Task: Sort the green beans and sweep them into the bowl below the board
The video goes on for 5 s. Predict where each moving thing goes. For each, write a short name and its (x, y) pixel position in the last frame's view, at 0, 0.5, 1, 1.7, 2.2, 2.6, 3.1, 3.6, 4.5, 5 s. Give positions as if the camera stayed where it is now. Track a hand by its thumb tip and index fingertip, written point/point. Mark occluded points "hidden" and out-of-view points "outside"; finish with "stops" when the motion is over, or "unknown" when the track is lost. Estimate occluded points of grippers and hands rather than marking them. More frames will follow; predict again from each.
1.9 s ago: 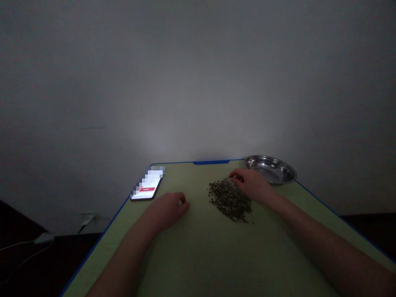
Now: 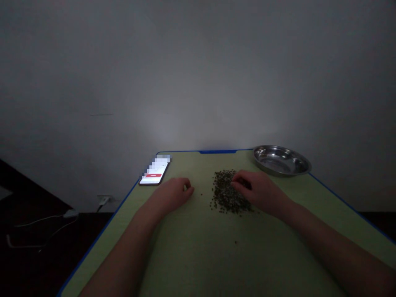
clear plastic protractor: (235, 191) (229, 187) (227, 186) (222, 184) (222, 185) (223, 185) (223, 187) (222, 187) (229, 177) (256, 211)
right hand: (234, 184)/(234, 187) (229, 186)/(226, 182) (228, 186)/(224, 181) (225, 187)/(221, 181) (226, 187)/(221, 181) (226, 187)/(222, 183) (224, 190)/(222, 185) (224, 190)/(221, 185) (230, 181)/(227, 176) (249, 206)/(248, 211)

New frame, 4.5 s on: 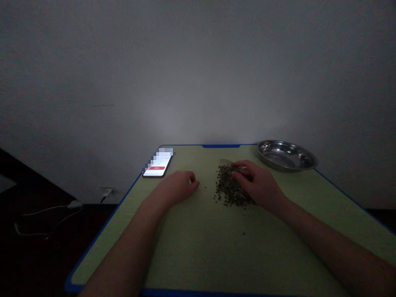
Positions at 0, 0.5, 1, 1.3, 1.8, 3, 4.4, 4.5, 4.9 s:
clear plastic protractor: (233, 170) (260, 203) (256, 205) (257, 205) (253, 205) (242, 197) (235, 193) stops
right hand: (234, 174)/(231, 168) (253, 198)/(252, 204) (252, 199)/(249, 203) (251, 199)/(251, 203) (247, 198)/(245, 201) (238, 192)/(232, 193) (230, 186)/(224, 187) stops

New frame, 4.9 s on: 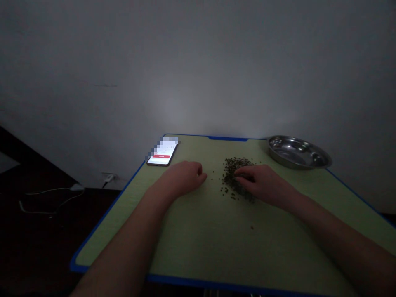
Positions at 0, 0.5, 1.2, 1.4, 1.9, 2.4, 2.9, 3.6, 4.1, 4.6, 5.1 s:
clear plastic protractor: (243, 186) (244, 188) (242, 185) (243, 185) (240, 181) (225, 172) (218, 178) (228, 201) (249, 212) (280, 220) (287, 227)
pile of green beans: (236, 176) (235, 174) (234, 175) (235, 177) (236, 177) (241, 185) (243, 188) (245, 168) (250, 177) stops
left hand: (205, 175)/(200, 178) (205, 175)/(200, 178) (205, 176)/(199, 178) (205, 175)/(200, 177) (205, 176)/(200, 178) (205, 170)/(199, 172) (203, 166)/(198, 169) (204, 167)/(199, 170) (204, 169)/(199, 171) stops
right hand: (239, 179)/(232, 180) (240, 177)/(235, 178) (238, 174)/(234, 177) (239, 174)/(235, 177) (236, 170)/(233, 175) (225, 165)/(223, 168) (214, 170)/(210, 172) (222, 192)/(219, 198) (241, 202)/(239, 207) (273, 205)/(268, 211) (279, 213)/(270, 216)

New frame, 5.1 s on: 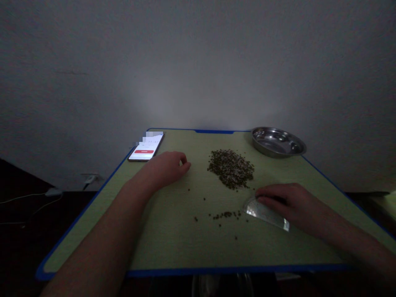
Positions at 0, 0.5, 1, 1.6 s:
clear plastic protractor: (267, 213) (261, 210) (259, 214) (256, 215)

